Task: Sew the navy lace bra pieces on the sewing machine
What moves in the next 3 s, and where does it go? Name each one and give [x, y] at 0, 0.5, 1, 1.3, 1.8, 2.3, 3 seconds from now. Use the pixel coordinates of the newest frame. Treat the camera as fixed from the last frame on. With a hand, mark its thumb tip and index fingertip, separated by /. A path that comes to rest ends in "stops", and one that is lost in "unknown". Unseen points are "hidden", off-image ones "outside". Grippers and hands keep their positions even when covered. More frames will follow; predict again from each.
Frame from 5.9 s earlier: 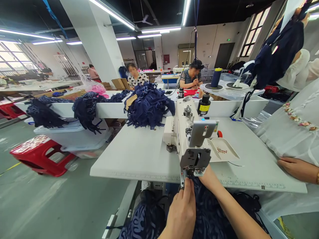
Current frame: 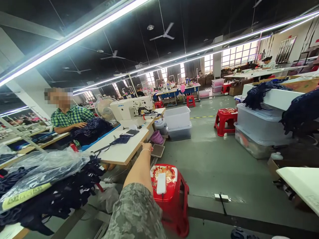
left hand: [160, 136]/[156, 135] [191, 144]/[191, 148] unknown

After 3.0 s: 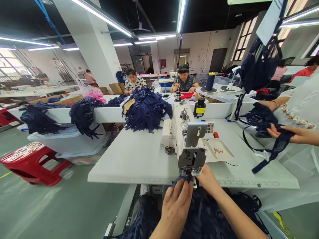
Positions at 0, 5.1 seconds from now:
left hand: [188, 196]/[193, 183] [205, 214]/[209, 217]
right hand: [190, 166]/[187, 166] [220, 228]/[218, 223]

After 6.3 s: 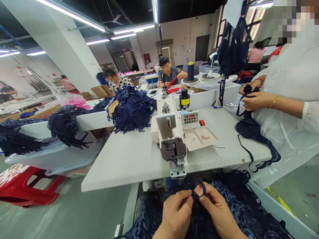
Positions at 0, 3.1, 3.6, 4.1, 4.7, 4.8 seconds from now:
navy lace bra piece: [198, 216] [189, 198] [195, 199] [201, 199] [191, 195] [192, 194]
right hand: [199, 196]/[198, 197] [201, 207]/[202, 208] [202, 192]/[192, 197] [197, 172]/[197, 178] [178, 158]/[175, 157] [178, 157]/[174, 156]

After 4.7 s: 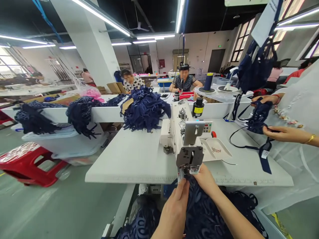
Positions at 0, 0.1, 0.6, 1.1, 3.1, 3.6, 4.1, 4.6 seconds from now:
navy lace bra piece: [198, 209] [199, 208] [202, 208] [204, 208] [208, 224] [192, 206] [199, 211] [202, 208]
left hand: [176, 202]/[189, 181] [179, 203]/[189, 182] [180, 197]/[187, 181] [181, 198]/[188, 180] [197, 208]/[198, 199] [178, 189]/[185, 180] [187, 190]/[190, 179] [187, 190]/[191, 179]
right hand: [188, 166]/[185, 165] [188, 165]/[184, 163] [188, 164]/[183, 157] [187, 163]/[184, 155] [205, 201]/[209, 206] [190, 171]/[188, 172] [189, 165]/[184, 161] [189, 165]/[184, 160]

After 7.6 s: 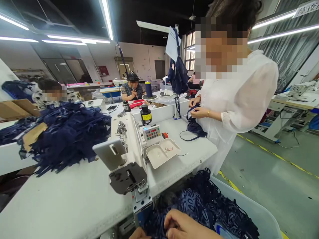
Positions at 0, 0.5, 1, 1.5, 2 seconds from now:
navy lace bra piece: [159, 230] [165, 224] [157, 230] [156, 233] [161, 225]
right hand: outside/[161, 236] [167, 235]/outside [160, 224]/[166, 236] [144, 190]/[143, 193] [140, 184]/[135, 179]

